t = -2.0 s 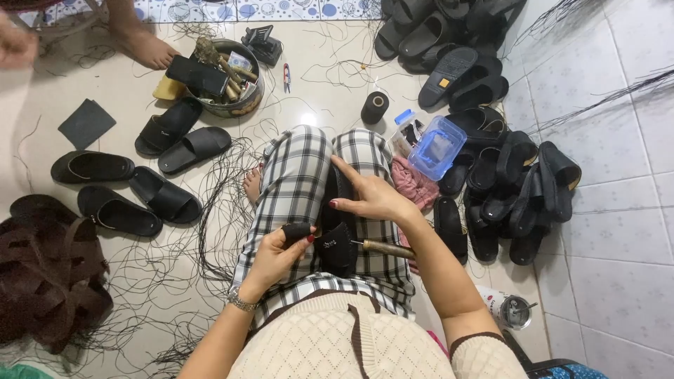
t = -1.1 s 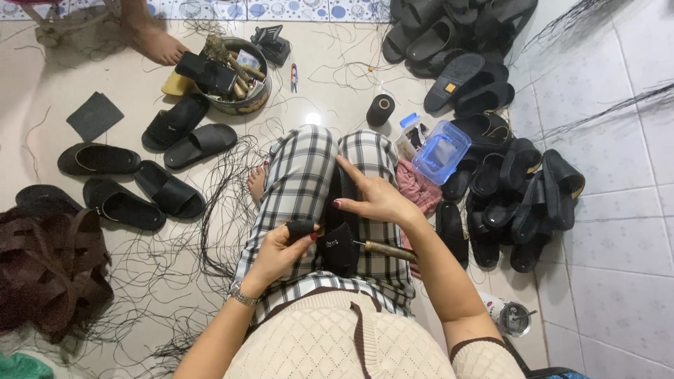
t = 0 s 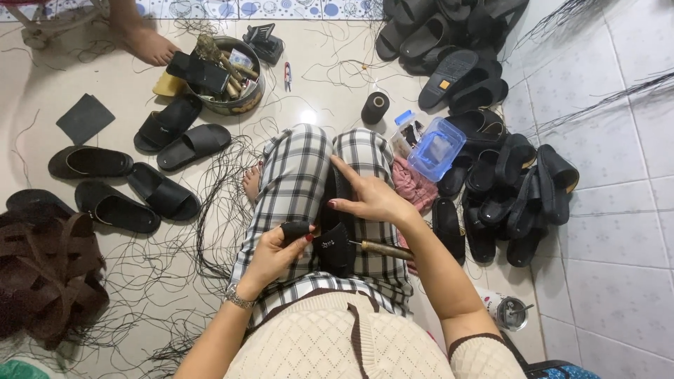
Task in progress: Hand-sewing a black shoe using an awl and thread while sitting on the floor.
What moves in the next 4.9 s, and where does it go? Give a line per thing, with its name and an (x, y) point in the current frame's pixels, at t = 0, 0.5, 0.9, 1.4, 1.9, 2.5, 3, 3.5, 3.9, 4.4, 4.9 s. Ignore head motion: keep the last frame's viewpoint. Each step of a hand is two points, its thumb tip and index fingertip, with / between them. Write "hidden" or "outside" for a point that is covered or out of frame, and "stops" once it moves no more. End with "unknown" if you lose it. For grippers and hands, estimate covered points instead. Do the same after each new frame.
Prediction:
left hand: (310, 239)/(313, 226) (309, 239)/(313, 226) (309, 239)/(313, 226) (310, 239)/(313, 227) (309, 238)/(313, 227) (310, 238)/(313, 225) (310, 239)/(314, 227) (310, 239)/(314, 226) (310, 238)/(314, 226) (309, 239)/(313, 228) (254, 224)/(250, 213)

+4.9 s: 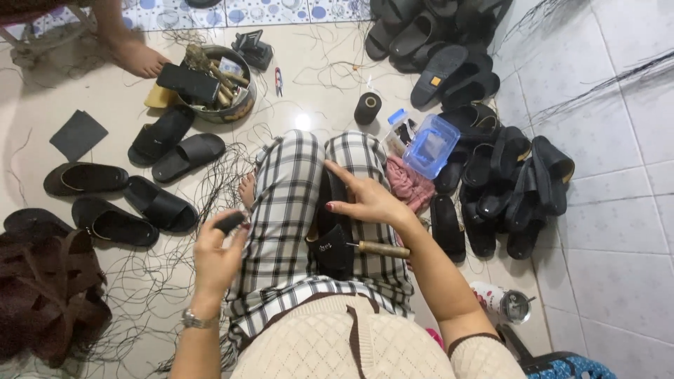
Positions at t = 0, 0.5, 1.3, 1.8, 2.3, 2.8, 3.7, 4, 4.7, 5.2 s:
left hand: (249, 234)/(245, 222) (300, 238)/(288, 250) stops

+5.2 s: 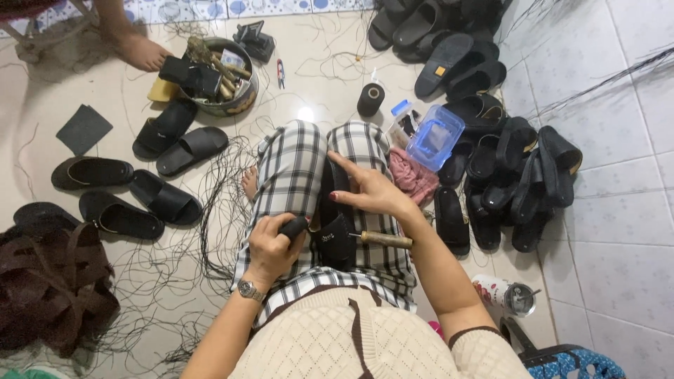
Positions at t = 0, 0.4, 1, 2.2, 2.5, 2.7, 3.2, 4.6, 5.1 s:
black slide sandal: (336, 220) (335, 221) (336, 221) (336, 221) (336, 221) (336, 221) (336, 222) (354, 199) (354, 199)
left hand: (301, 226)/(288, 242) (301, 227)/(288, 242) (300, 227)/(288, 242) (299, 227)/(288, 244) (300, 227)/(288, 241) (300, 227)/(287, 242) (300, 226)/(287, 243) (323, 247)/(325, 239) (328, 251)/(328, 242)
right hand: (333, 195)/(327, 149) (335, 196)/(329, 154) (332, 196)/(325, 149) (335, 197)/(329, 153) (334, 197)/(327, 152) (335, 196)/(329, 153) (335, 195)/(329, 153) (332, 244)/(323, 234) (339, 240)/(334, 238)

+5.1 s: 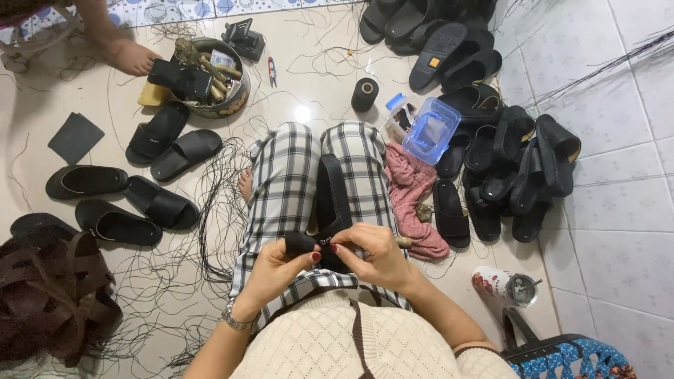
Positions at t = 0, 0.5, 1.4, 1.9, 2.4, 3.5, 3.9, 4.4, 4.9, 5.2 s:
left hand: (324, 254)/(323, 245) (248, 218)/(234, 200) (288, 242)/(282, 247) (300, 170)/(306, 164) (338, 217)/(370, 230) (330, 243)/(343, 228) (326, 250)/(339, 239) stops
right hand: (334, 244)/(329, 242) (386, 218)/(382, 245) (385, 214)/(375, 197) (332, 261)/(315, 216) (299, 339)/(268, 317) (287, 298)/(280, 298) (288, 311)/(270, 295) (287, 312)/(273, 300) (285, 310)/(281, 302) (284, 311)/(280, 304)

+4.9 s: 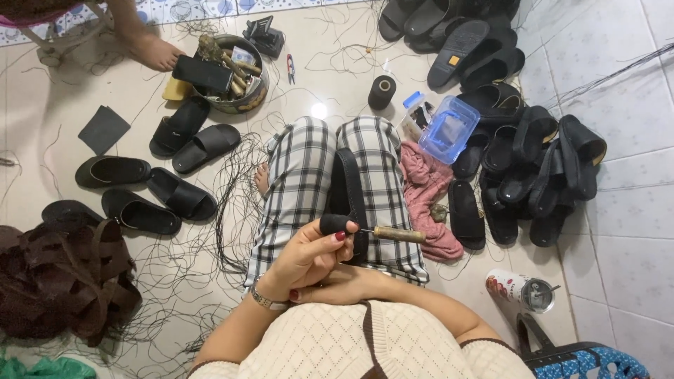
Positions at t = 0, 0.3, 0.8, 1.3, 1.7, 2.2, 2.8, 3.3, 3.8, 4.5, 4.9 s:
left hand: (340, 236)/(352, 224) (341, 237)/(353, 227) (341, 237)/(353, 225) (299, 212)/(302, 195) (303, 220)/(306, 204) (310, 220)/(300, 233) stops
right hand: (297, 295)/(293, 288) (296, 296)/(292, 290) (298, 296)/(292, 288) (423, 245)/(426, 254) (462, 276)/(464, 264) (405, 166)/(402, 152) (378, 169)/(383, 161) stops

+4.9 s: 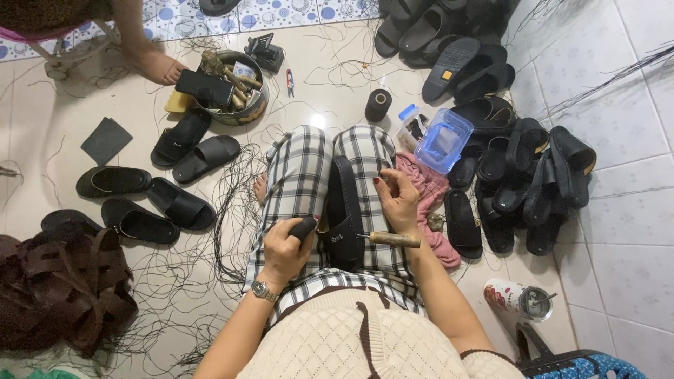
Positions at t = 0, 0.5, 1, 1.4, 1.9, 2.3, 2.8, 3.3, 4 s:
black sewing thread: hidden hidden hidden hidden (316, 229) (329, 217) (338, 215) (339, 215) (332, 222)
left hand: (310, 228)/(301, 238) (304, 243)/(293, 247) (303, 261)/(285, 266) (310, 259)/(310, 257) (300, 223)/(303, 221) (323, 212)/(329, 203) (336, 214)/(336, 208) (337, 215)/(338, 209) (331, 212)/(332, 210)
right hand: (377, 179)/(382, 173) (371, 251)/(366, 229) (336, 208)/(338, 162) (341, 209)/(340, 163) (350, 202)/(341, 162) (353, 201)/(343, 165) (346, 215)/(341, 211) (344, 212)/(342, 210) (357, 228)/(359, 223)

